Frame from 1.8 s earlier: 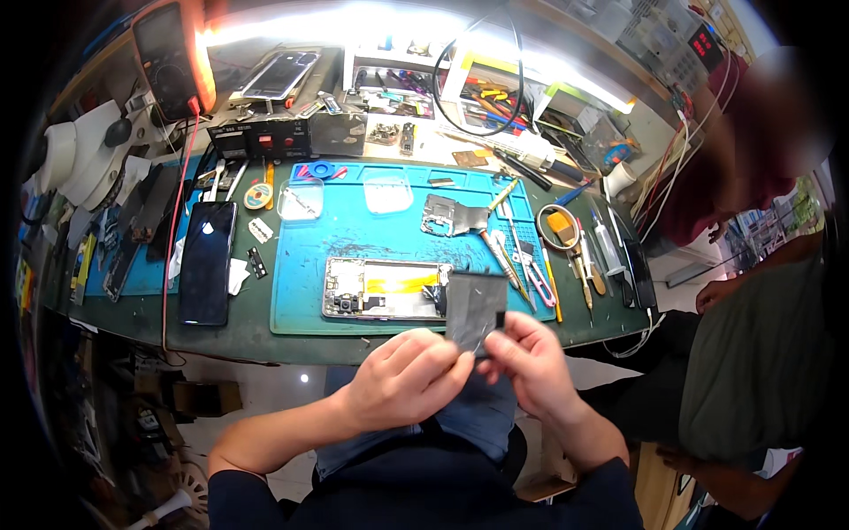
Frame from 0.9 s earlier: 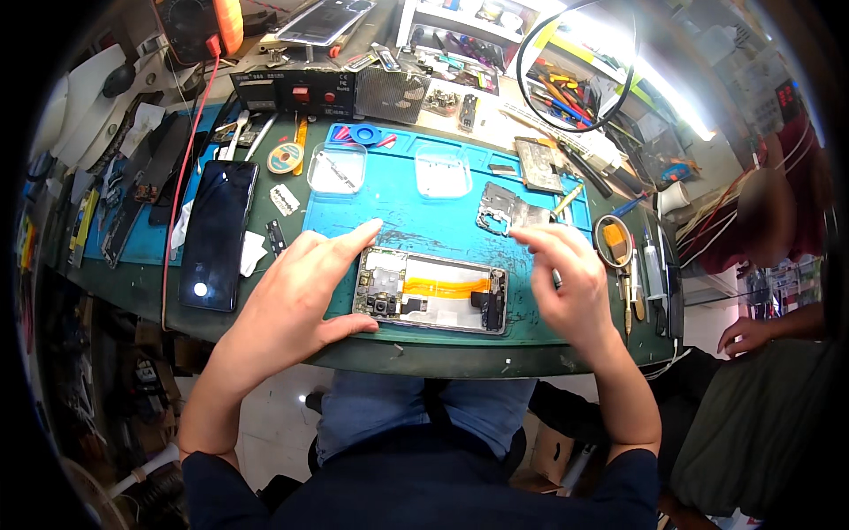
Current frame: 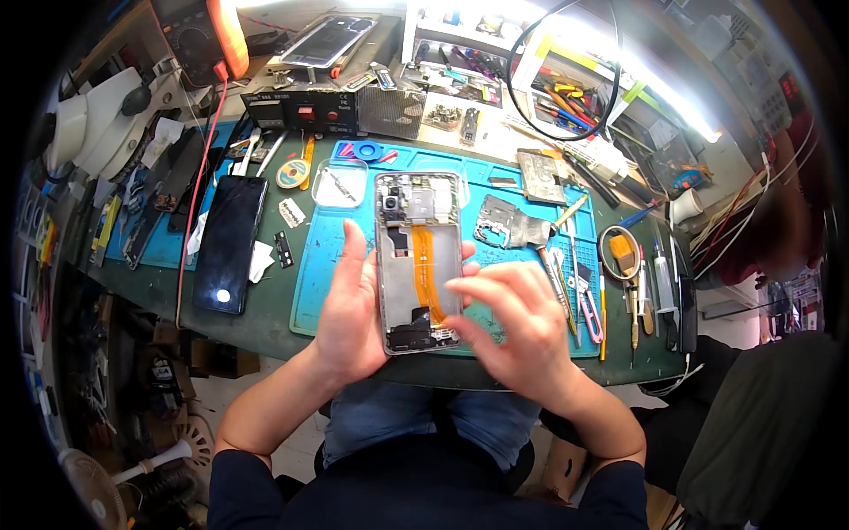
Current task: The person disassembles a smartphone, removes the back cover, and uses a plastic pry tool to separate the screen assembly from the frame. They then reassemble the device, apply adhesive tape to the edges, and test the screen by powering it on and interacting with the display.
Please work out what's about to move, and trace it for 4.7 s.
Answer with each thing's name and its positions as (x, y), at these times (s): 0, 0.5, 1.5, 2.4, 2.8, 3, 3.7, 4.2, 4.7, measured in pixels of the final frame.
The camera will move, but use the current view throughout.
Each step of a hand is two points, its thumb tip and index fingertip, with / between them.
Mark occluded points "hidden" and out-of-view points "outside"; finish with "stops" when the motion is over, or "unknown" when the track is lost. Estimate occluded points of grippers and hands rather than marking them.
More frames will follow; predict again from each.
opened smartphone with orange flex cable: (419, 262) (442, 279) (443, 296) (442, 309) (439, 308) (440, 308) (442, 308) (442, 307) (432, 311)
metal tweezers: (560, 281) (560, 281) (560, 281) (550, 287) (474, 291) stops
left hand: (341, 217)/(445, 223) (363, 237)/(454, 249) (397, 242)/(452, 259) (421, 368)/(431, 298) (422, 366)/(428, 305) (422, 366)/(428, 305) (421, 365)/(427, 303) (419, 334)/(437, 272) (430, 285)/(475, 254)
right hand: (454, 322)/(459, 287) (460, 271)/(468, 256) (576, 277)/(582, 256) (544, 305)/(548, 296) (483, 302)/(491, 298) (482, 300)/(490, 297) (480, 302)/(490, 299) (478, 300)/(488, 297) (474, 299)/(483, 295)

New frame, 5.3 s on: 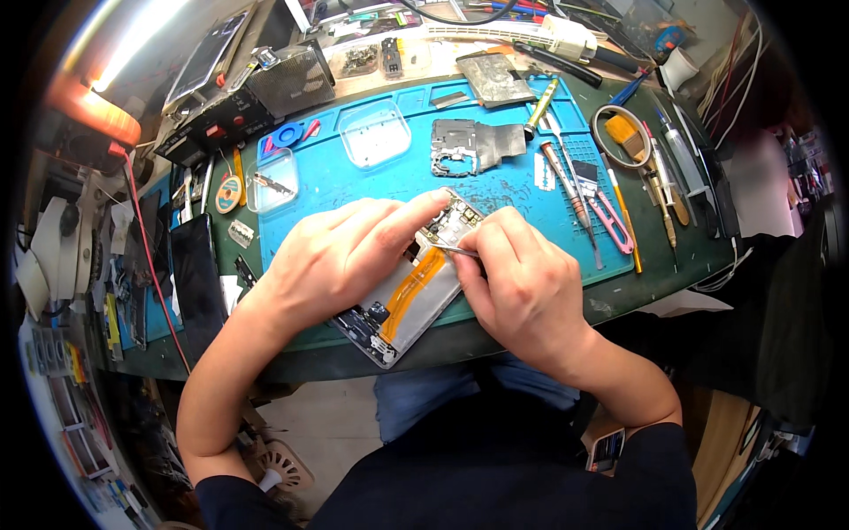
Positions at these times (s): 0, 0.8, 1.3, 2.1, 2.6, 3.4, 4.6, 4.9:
opened smartphone with orange flex cable: (411, 280) (417, 273) (407, 273) (378, 265) (381, 269) (342, 224) (336, 234) (336, 233)
metal tweezers: (456, 250) (470, 240) (586, 179) (638, 214) stops
double-edge razor blade: (544, 171) (544, 171) (544, 171) (544, 171) (544, 171) (541, 171) (427, 220) (428, 217)
left hand: (399, 237)/(441, 189) (410, 355)/(368, 240) (396, 301)/(396, 260) (329, 247)/(294, 184) (302, 229)/(284, 194) (290, 184)/(270, 168) (298, 206)/(243, 169) (299, 206)/(244, 170)
right hand: (468, 255)/(477, 249) (498, 254)/(500, 236) (593, 205)/(601, 186) (462, 297)/(422, 292) (449, 330)/(438, 278) (539, 183)/(548, 155) (444, 233)/(458, 220) (445, 230)/(457, 219)

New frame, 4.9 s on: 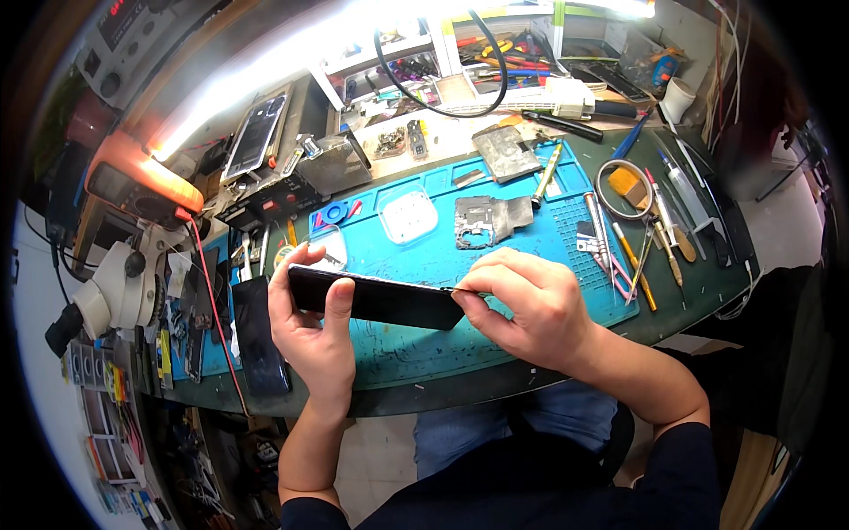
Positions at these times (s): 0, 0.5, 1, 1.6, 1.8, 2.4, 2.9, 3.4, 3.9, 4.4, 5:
opened smartphone with orange flex cable: (378, 299) (377, 299) (375, 300) (384, 293) (388, 291) (389, 290) (402, 282) (401, 285) (401, 285) (401, 291) (389, 330)
double-edge razor blade: (448, 288) (444, 287) (422, 286) (427, 276) (428, 277) (421, 277) (432, 256) (434, 262) (442, 260) (438, 258) (427, 316)
small translucent squeeze bottle: hidden hidden hidden outside outside (596, 6) (453, 282) (492, 287) (601, 128) (597, 139) (597, 139)
left hand: (348, 278)/(302, 246) (346, 281)/(305, 249) (351, 282)/(309, 249) (332, 263)/(329, 251) (336, 260)/(335, 247) (343, 255)/(341, 246) (354, 253)/(341, 229) (352, 251)/(342, 231) (349, 254)/(340, 233) (335, 273)/(328, 243) (319, 348)/(316, 325)
right hand: (464, 296)/(472, 288) (456, 298)/(466, 289) (437, 298)/(447, 287) (555, 222)/(537, 214) (617, 99)/(605, 61) (587, 36)/outside (498, 285)/(470, 243) (545, 274)/(535, 210) (599, 133)/(611, 110) (715, 152)/(715, 128) (703, 229)/(703, 210)

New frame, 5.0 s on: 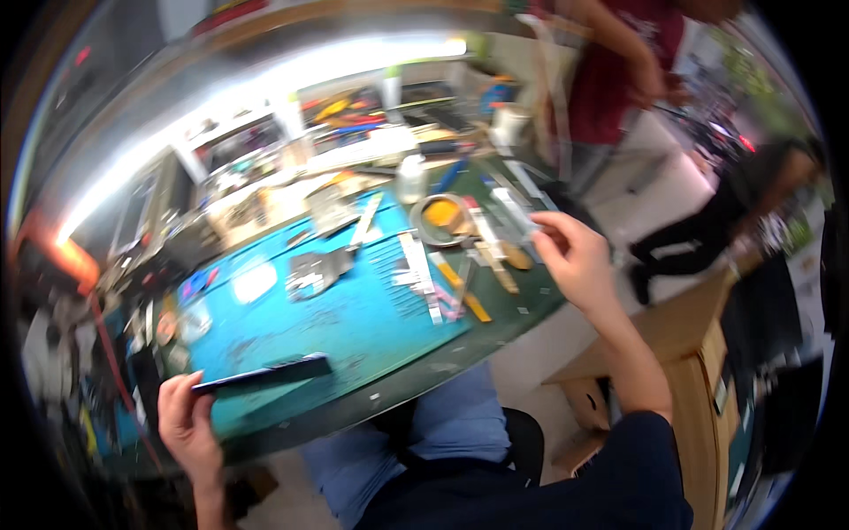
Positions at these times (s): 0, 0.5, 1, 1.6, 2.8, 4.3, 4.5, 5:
opened smartphone with orange flex cable: (261, 376) (294, 405) (302, 371) hidden hidden hidden hidden (299, 374)
double-edge razor blade: (289, 360) (354, 431) (363, 394) hidden hidden hidden hidden (343, 404)
left hand: (207, 398)/(201, 377) (240, 430)/(235, 421) (243, 431)/(231, 414) outside/(320, 501) unknown
right hand: (538, 240)/(536, 222) (380, 429)/(319, 366) (386, 391)/(324, 326) outside (334, 418)/(325, 405) (357, 442)/(341, 424) (323, 486)/(313, 477) outside

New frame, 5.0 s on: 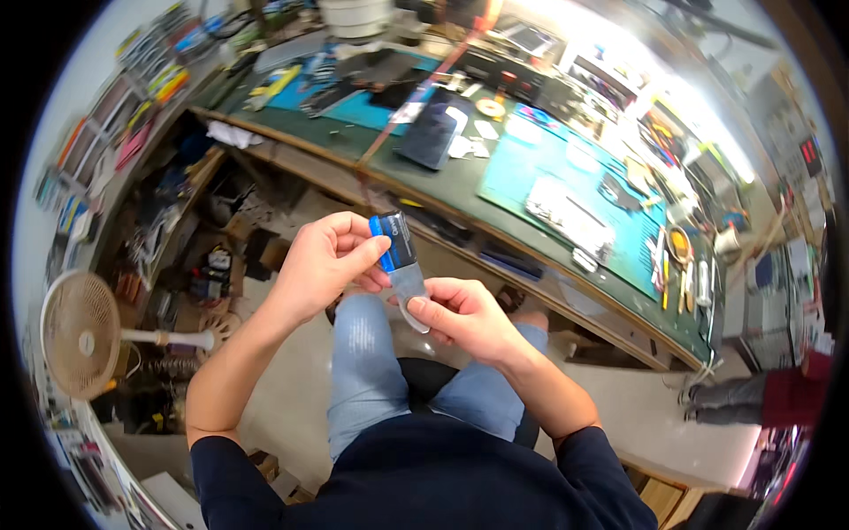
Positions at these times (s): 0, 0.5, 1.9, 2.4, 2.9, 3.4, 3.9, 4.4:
opened smartphone with orange flex cable: (570, 219) (570, 219) (590, 197) (599, 199) stops
double-edge razor blade: (584, 261) (584, 261) (613, 200) (613, 199) (614, 201) (610, 196) hidden hidden
blue-handled flat pry tool: (399, 265) (614, 304) (671, 211) (665, 180) (673, 192) (646, 209) stops
left hand: (381, 246)/(381, 248) (528, 245)/(555, 200) (557, 195)/(581, 167) (567, 199)/(595, 174) (579, 201)/(609, 177) stops
right hand: (408, 309)/(390, 308) (586, 328)/(575, 318) (636, 203)/(640, 193) (646, 184)/(640, 185) (641, 193)/(643, 189) (615, 200)/(625, 187) stops

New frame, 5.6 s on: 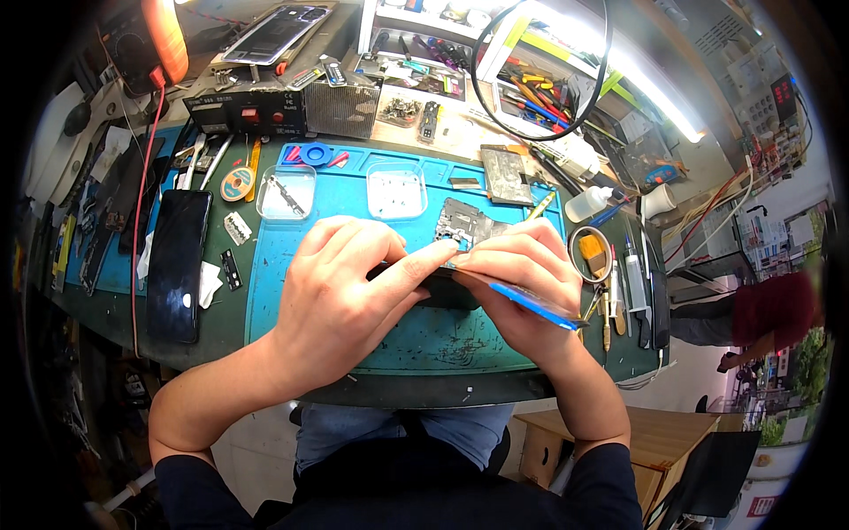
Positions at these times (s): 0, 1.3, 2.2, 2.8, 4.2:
blue-handled flat pry tool: (520, 299) (582, 312) (562, 298) (552, 302) (540, 327)
left hand: (406, 296)/(441, 247) (402, 304)/(439, 264) (416, 308)/(444, 256) (428, 277)/(429, 269) (433, 276)/(435, 258)
right hand: (458, 281)/(465, 261) (518, 302)/(532, 282) (495, 294)/(507, 276) (491, 297)/(504, 280) (479, 296)/(494, 281)

